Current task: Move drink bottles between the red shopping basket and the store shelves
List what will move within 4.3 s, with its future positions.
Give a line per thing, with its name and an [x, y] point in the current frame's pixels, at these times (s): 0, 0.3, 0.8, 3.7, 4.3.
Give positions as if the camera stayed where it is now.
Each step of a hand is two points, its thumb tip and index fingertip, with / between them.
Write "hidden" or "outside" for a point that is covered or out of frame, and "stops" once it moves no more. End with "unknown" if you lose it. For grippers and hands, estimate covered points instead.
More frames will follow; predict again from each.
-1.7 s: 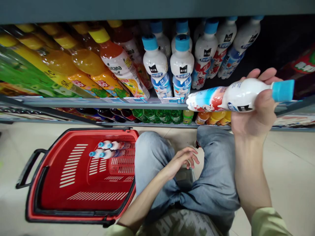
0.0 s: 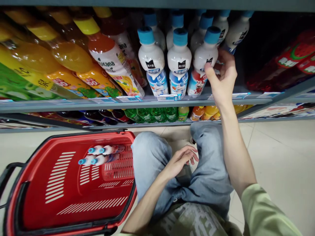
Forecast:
white drink bottle with blue cap and red label: [112, 150] [112, 150] [112, 150] [101, 165] [107, 152]
left hand: [193, 152]/[197, 154] [194, 152]/[197, 153] [195, 152]/[197, 153] [92, 163]/[91, 164] [69, 167]/[53, 167]
right hand: [205, 68]/[213, 48] [192, 90]/[204, 70] [193, 91]/[201, 75] [166, 112]/[159, 111] [135, 156]/[129, 122]

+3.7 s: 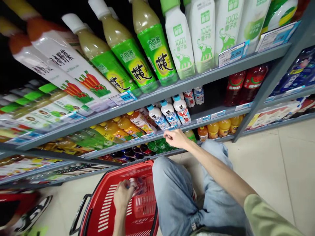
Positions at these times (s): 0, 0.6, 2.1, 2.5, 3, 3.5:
white drink bottle with blue cap and red label: [136, 186] [137, 162] [153, 151] [151, 155] [151, 152] [152, 151]
left hand: [131, 185]/[130, 186] [127, 166]/[123, 165] [142, 146]/[147, 138] [143, 147]/[145, 139] [141, 148]/[144, 139] [140, 148]/[144, 139]
right hand: [168, 138]/[164, 139] [153, 170]/[148, 149] [166, 156]/[161, 146] [168, 152]/[158, 149] [158, 162]/[163, 149] [164, 144]/[163, 161]

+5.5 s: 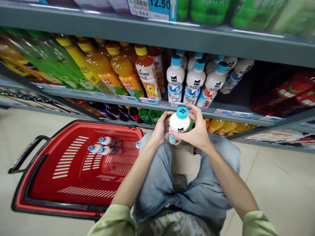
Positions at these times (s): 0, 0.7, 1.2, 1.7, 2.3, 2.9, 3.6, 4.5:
white drink bottle with blue cap and red label: [179, 125] [238, 111] [270, 106] [248, 97] [231, 86] [230, 84] [226, 77] [227, 81]
left hand: [168, 112]/[173, 114] [174, 114]/[174, 112] [180, 115]/[179, 113] [179, 115]/[179, 114] [183, 113]/[182, 114] [186, 134]/[185, 133] [184, 142]/[183, 137] [187, 141]/[187, 137]
right hand: [171, 133]/[185, 105] [222, 114]/[256, 97] [249, 109]/[299, 108] [233, 99]/[265, 84] [224, 87]/[246, 72] [215, 97]/[228, 90] [213, 91]/[225, 81] [231, 92]/[241, 78]

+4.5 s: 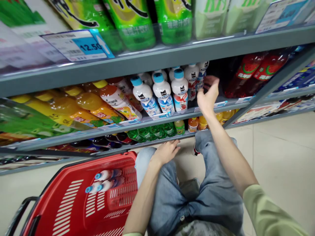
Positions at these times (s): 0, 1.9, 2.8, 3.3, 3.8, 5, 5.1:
white drink bottle with blue cap and red label: [108, 175] [113, 180] [130, 190] [127, 200] [117, 184] [152, 131] [154, 124]
left hand: [179, 147]/[179, 143] [113, 176]/[111, 172] [132, 189]/[128, 190] [129, 199]/[124, 201] [105, 190]/[100, 185] [143, 132]/[149, 133] [146, 136]/[155, 135]
right hand: [200, 90]/[203, 75] [145, 164]/[142, 170] [143, 165]/[142, 169] [144, 165]/[141, 169] [146, 165]/[142, 169] [139, 137]/[146, 130] [141, 126]/[147, 119]

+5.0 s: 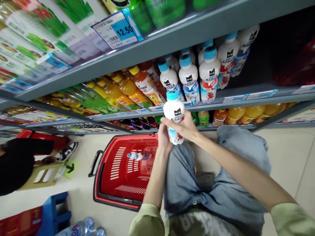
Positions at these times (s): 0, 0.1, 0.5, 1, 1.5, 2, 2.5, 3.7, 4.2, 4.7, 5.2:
white drink bottle with blue cap and red label: [174, 117] [177, 110] [177, 103] [185, 108] [187, 107] [192, 114] [193, 114] [194, 112] [192, 113] [201, 116] [217, 113]
left hand: [166, 116]/[172, 118] [168, 121]/[178, 121] [169, 129]/[183, 126] [173, 133]/[191, 137] [187, 135]/[182, 127] [187, 136]/[172, 131] [189, 136]/[173, 130] [174, 131]/[193, 140] [175, 129]/[191, 137] [180, 126]/[191, 135] [188, 127]/[199, 133]
right hand: [162, 120]/[169, 114] [165, 109]/[171, 103] [185, 82]/[169, 89] [182, 83]/[175, 86] [200, 73]/[180, 84] [208, 74]/[191, 80] [202, 80]/[191, 82] [197, 81]/[196, 75] [192, 83]/[193, 89] [203, 92]/[208, 97] [233, 85]/[231, 92]

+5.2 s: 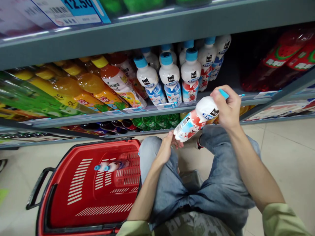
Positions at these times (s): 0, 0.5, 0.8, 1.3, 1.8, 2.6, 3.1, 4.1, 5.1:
white drink bottle with blue cap and red label: [199, 117] [222, 106] [228, 101] [246, 89] [232, 83] [210, 74] [210, 73] [208, 76] [208, 76]
left hand: [171, 131]/[182, 136] [171, 131]/[182, 137] [172, 132]/[183, 137] [173, 132]/[184, 138] [173, 133]/[184, 139] [178, 133]/[187, 140] [178, 135]/[187, 140] [200, 92]/[203, 68] [194, 78]/[199, 64]
right hand: [214, 90]/[212, 97] [253, 76]/[243, 88] [269, 73]/[254, 85] [306, 72]/[282, 83] [258, 66]/[254, 71] [213, 62]/[215, 56] [201, 91]/[215, 69] [200, 96]/[210, 80] [200, 96]/[210, 80]

